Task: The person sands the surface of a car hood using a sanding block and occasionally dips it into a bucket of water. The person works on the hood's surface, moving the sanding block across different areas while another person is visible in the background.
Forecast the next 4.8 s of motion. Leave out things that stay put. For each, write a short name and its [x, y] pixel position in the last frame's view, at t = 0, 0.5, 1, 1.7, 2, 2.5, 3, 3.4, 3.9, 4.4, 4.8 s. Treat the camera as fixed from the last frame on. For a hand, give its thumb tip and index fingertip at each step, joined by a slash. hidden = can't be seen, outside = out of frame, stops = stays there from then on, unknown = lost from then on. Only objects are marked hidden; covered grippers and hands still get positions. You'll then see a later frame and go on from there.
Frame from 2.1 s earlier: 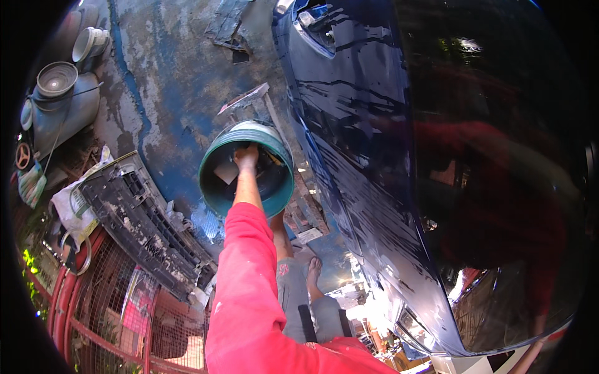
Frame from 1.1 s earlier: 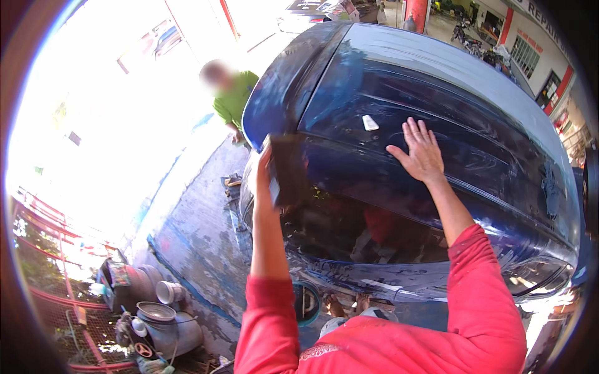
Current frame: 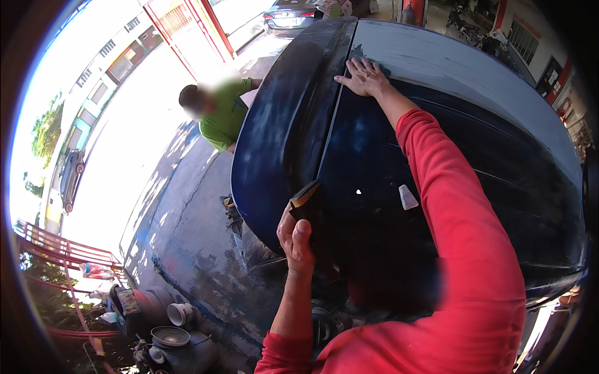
black and yellow sanding block: [311, 208] [305, 197] [292, 204] [293, 223] [416, 229] [441, 204] [523, 214] [508, 218] [503, 240] [522, 246] [522, 242]
small white soap piece: [407, 197] [407, 197] [407, 197] [407, 197] [407, 197] [407, 197] [407, 197] [407, 197] [407, 197] [407, 197] [392, 201]
left hand: [300, 216]/[309, 201] [285, 207]/[295, 194] [266, 194]/[283, 185] [295, 226]/[309, 211] [445, 269]/[438, 224] [467, 230]/[469, 201] [535, 244]/[541, 218] [514, 256]/[524, 224] [515, 266]/[538, 245] [517, 275]/[534, 247] [399, 203]/[375, 180]
right hand: [335, 79]/[350, 61] [300, 172]/[320, 130] [399, 277]/[416, 237] [491, 275]/[500, 266] [495, 274]/[504, 264] [545, 267]/[546, 268] [547, 272]/[548, 271] [548, 277]/[548, 275] [549, 279]/[549, 277] [547, 278]/[547, 273] [544, 271]/[553, 264]

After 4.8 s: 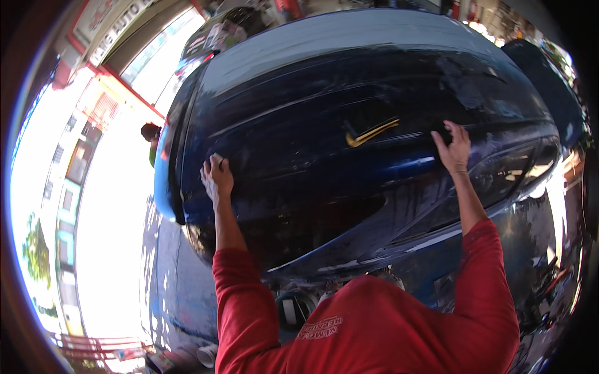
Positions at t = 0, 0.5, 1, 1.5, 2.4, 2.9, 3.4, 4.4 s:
black and yellow sanding block: [371, 126] [393, 118] [451, 106] [453, 118] [455, 120] [455, 120] [455, 120] [323, 136]
small white soap piece: [217, 158] [281, 135] [318, 125] [357, 116] stops
dark grey rag: [464, 82] [464, 82] [464, 82] [464, 90] [266, 170] [264, 170] [261, 171] [263, 285]
long grey sanding board: hidden hidden hidden hidden [361, 104] [398, 82] [468, 67] hidden
left hand: [227, 157]/[211, 153] [284, 142]/[270, 129] [370, 111]/[358, 97] [466, 105]/[454, 80] [262, 171]/[248, 163] [264, 172]/[248, 165] [256, 175]/[240, 168] [256, 294]/[250, 277]
right hand: [433, 133]/[441, 120] [385, 132]/[383, 104] [438, 122]/[447, 94] [441, 125]/[448, 104] [382, 124]/[389, 91] [412, 89]/[417, 83] [466, 93]/[477, 68] [328, 140]/[318, 117]

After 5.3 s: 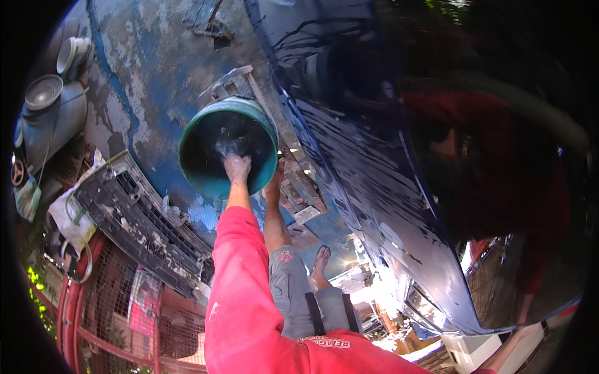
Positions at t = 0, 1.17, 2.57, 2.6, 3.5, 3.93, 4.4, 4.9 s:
black and yellow sanding block: hidden [569, 263] hidden hidden hidden hidden [569, 248] hidden
right hand: [546, 311]/[553, 308] [558, 264]/[574, 267] unknown

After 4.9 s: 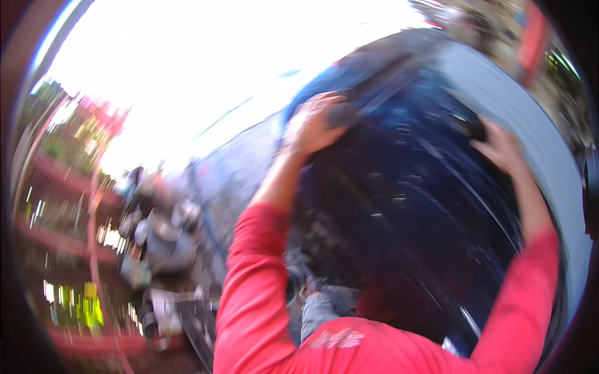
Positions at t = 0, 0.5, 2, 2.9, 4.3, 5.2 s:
black and yellow sanding block: [473, 128] [467, 122] [443, 113] [426, 94] [418, 87] [443, 127]
right hand: [485, 151]/[488, 129] [481, 140]/[484, 115] [449, 131]/[457, 107] [435, 112]/[442, 95] [423, 105]/[431, 85] [451, 147]/[457, 127]

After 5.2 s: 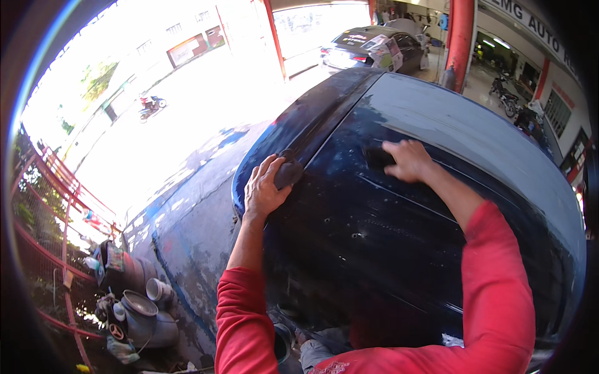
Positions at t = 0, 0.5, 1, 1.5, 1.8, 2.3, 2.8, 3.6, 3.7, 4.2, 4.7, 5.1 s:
black and yellow sanding block: [379, 157] [363, 148] [454, 205] [424, 175] [466, 198] [499, 224] [422, 159] [396, 162] [445, 195] [363, 130] [460, 195] [391, 151]
left hand: [288, 188]/[283, 158] [285, 190]/[282, 160] [286, 186]/[281, 158] [285, 185]/[280, 158] [282, 187]/[279, 158] [278, 183]/[275, 157] [281, 185]/[277, 158] [294, 183]/[283, 157] stops
right hand: [390, 172]/[392, 153] [373, 161]/[376, 141] [454, 218]/[462, 197] [433, 190]/[437, 171] [469, 213]/[473, 190] [496, 236]/[504, 217] [432, 175]/[437, 157] [407, 177]/[409, 155] [449, 207]/[450, 180] [367, 148]/[372, 129] [458, 211]/[458, 176] [393, 164]/[392, 133]

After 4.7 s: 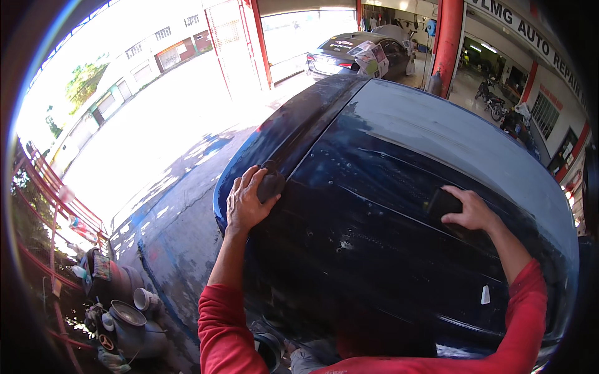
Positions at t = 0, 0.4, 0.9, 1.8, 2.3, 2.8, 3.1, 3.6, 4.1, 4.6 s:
black and yellow sanding block: [444, 204] [371, 160] [371, 181] [395, 180] [367, 169] [438, 208] [359, 152] [437, 207] [357, 153] [353, 141]
right hand: [442, 221]/[441, 185] [374, 174]/[373, 141] [373, 199]/[365, 168] [395, 200]/[387, 176] [373, 185]/[361, 168] [433, 224]/[423, 206] [360, 167]/[351, 154] [436, 223]/[429, 208] [358, 171]/[351, 158] [355, 156]/[348, 143]

